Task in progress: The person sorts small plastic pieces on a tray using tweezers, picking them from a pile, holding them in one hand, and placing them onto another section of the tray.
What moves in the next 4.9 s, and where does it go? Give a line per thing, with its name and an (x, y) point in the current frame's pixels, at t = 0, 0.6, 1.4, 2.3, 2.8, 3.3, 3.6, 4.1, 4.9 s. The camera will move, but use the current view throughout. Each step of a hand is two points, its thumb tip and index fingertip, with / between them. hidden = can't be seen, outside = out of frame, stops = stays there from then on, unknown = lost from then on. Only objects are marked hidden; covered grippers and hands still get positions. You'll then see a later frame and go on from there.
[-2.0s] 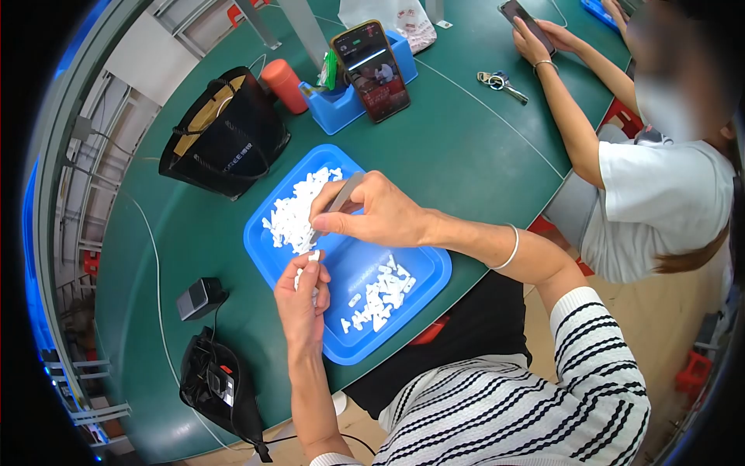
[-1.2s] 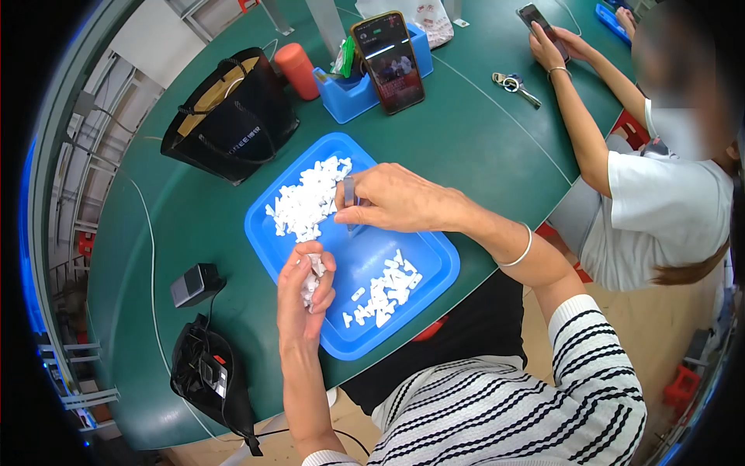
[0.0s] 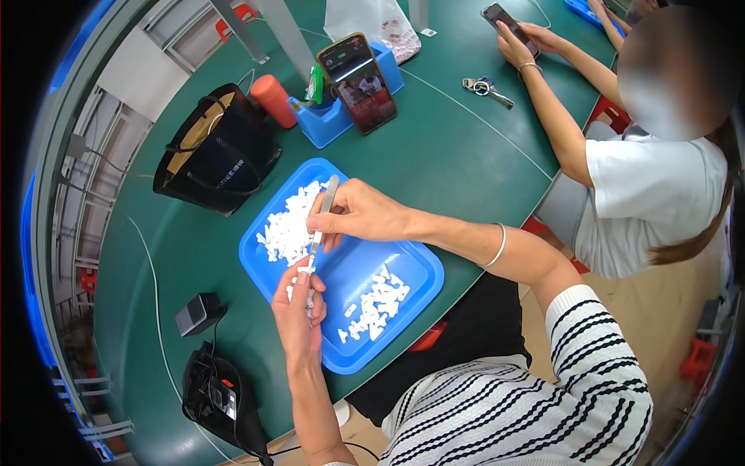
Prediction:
metal tweezers: (322, 217) (320, 224) (318, 231) (320, 236) (318, 243) (319, 239) (322, 233) (335, 179) (326, 207)
handful of small white plastic pieces: (306, 294) (301, 294) (299, 299) (298, 300) (295, 300) (300, 299) (300, 298) (297, 306) (304, 300)
left hand: (303, 273)/(311, 259) (283, 273)/(300, 280) (279, 273)/(295, 284) (276, 276)/(297, 278) (267, 276)/(295, 284) (274, 278)/(303, 274) (283, 278)/(296, 274) (285, 279)/(296, 284) (296, 273)/(302, 275)
right hand: (310, 224)/(313, 231) (311, 244)/(306, 247) (313, 250)/(304, 250) (315, 260)/(304, 256) (314, 262)/(299, 257) (313, 259)/(309, 261) (311, 254)/(308, 257) (318, 186)/(313, 191) (321, 225)/(318, 216)

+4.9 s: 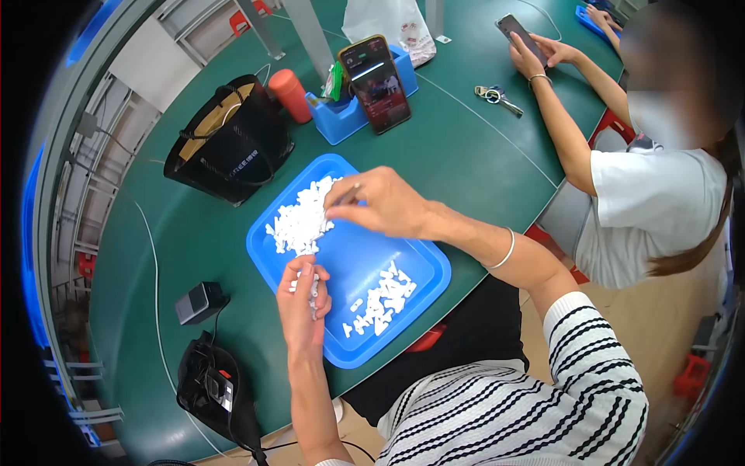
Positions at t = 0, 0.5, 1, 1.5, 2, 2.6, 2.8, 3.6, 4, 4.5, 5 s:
metal tweezers: (341, 199) (341, 242) (337, 216) (336, 218) (358, 159) (351, 181) (341, 207) (346, 184) (341, 199) (339, 213) (341, 210)
left hand: (306, 264)/(312, 266) (302, 263)/(308, 265) (296, 268)/(307, 272) (301, 273)/(307, 278) (299, 274)/(304, 274) (299, 270)/(310, 271) (301, 266)/(317, 254) (283, 272)/(296, 270) (283, 273)/(299, 280) (307, 263)/(319, 260) (307, 266)/(317, 266)
right hand: (335, 216)/(333, 208) (333, 265)/(329, 254) (326, 230)/(321, 234) (324, 229)/(318, 234) (342, 165)/(343, 172) (347, 191)/(346, 184) (332, 226)/(326, 225) (336, 198)/(335, 194) (334, 212)/(334, 203) (336, 228)/(335, 221) (336, 227)/(337, 224)

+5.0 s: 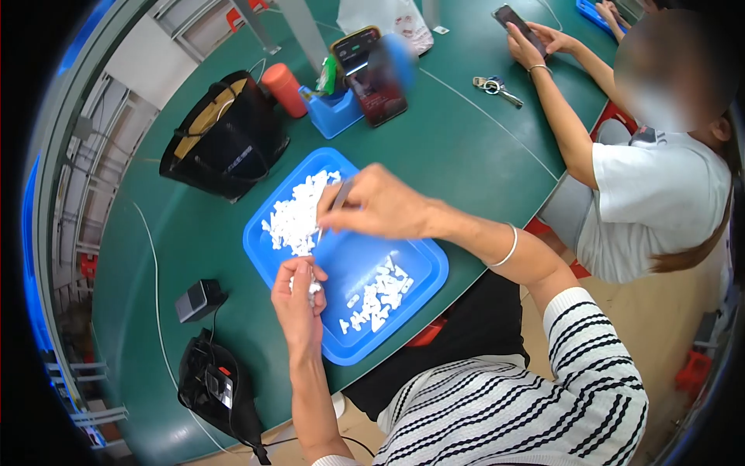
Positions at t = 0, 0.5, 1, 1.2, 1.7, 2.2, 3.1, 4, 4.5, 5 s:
metal tweezers: (334, 206) (342, 165) (344, 172) (337, 194) (330, 241) (329, 217) (343, 172) (333, 209) (342, 182) (336, 199)
handful of small white plastic pieces: (312, 288) (306, 294) (311, 292) (314, 292) (309, 282) (307, 293) (294, 297) (314, 286) (294, 293) (302, 295)
left hand: (302, 262)/(312, 262) (294, 264)/(307, 270) (300, 263)/(311, 269) (304, 261)/(313, 257) (310, 261)/(312, 263) (295, 268)/(304, 264) (277, 276)/(289, 270) (312, 265)/(316, 254) (279, 271)/(291, 267) (286, 267)/(300, 274)
right hand: (329, 223)/(331, 220) (329, 180)/(340, 173) (332, 185)/(341, 179) (330, 206)/(334, 204) (329, 260)/(322, 249) (320, 237)/(315, 236) (330, 182)/(335, 183) (321, 227)/(323, 229) (332, 198)/(334, 199) (327, 214)/(333, 209)

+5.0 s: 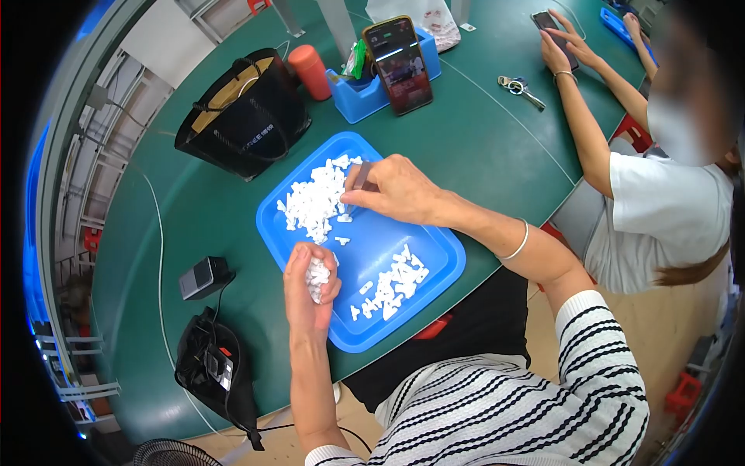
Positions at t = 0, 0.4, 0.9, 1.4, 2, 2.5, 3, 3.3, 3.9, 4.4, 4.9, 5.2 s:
metal tweezers: (359, 183) (357, 193) (355, 201) (354, 212) (356, 194) (357, 191) (354, 198) (367, 165) (342, 226) (354, 199) (370, 155) (382, 132)
handful of small white plastic pieces: (317, 277) (324, 272) (322, 269) (301, 281) (324, 281) (325, 281) (320, 282) (293, 285) (298, 281) (323, 273) (322, 277) (328, 280)
small white plastic piece: (342, 241) (342, 241) (342, 241) (342, 241) (328, 245) (315, 249) (314, 254) (287, 258) hidden hidden hidden hidden
small white plastic piece: (335, 259) (335, 259) (335, 259) (335, 259) (335, 259) (335, 259) (335, 259) (335, 259) (335, 258) (317, 245) hidden hidden
left hand: (302, 247)/(316, 256) (314, 243)/(321, 230) (310, 244)/(323, 238) (319, 264)/(322, 264) (343, 269)/(343, 274) (308, 254)/(328, 243) (304, 254)/(318, 252) (276, 257)/(288, 256) (282, 251)/(292, 255) (309, 244)/(328, 240) (308, 250)/(320, 253) (319, 253)/(331, 251)
right hand: (349, 197)/(355, 192) (347, 213)/(343, 212) (345, 220)/(341, 216) (350, 234)/(342, 227) (346, 221)/(342, 212) (346, 197)/(339, 203) (344, 207)/(336, 211) (353, 171)/(345, 175) (340, 244)/(338, 240) (347, 216)/(346, 218) (358, 158)/(352, 165) (377, 119)/(373, 142)

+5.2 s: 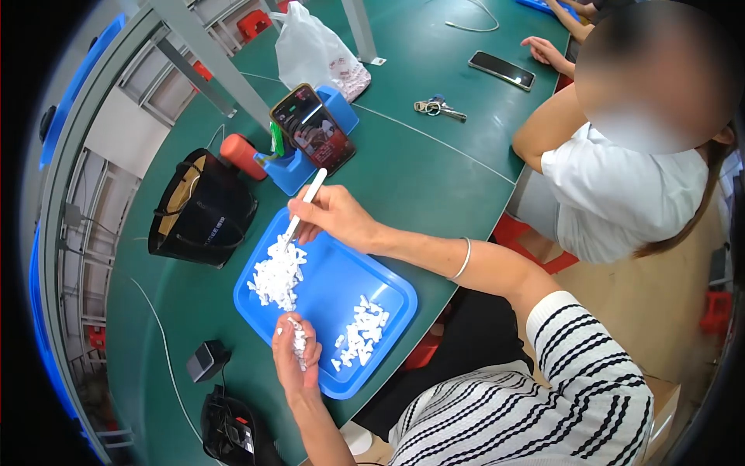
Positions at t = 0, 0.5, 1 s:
left hand: (286, 323)/(295, 319) (291, 320)/(303, 322) (297, 318)/(310, 326)
right hand: (292, 202)/(298, 220) (306, 177)/(309, 201) (300, 193)/(307, 212)

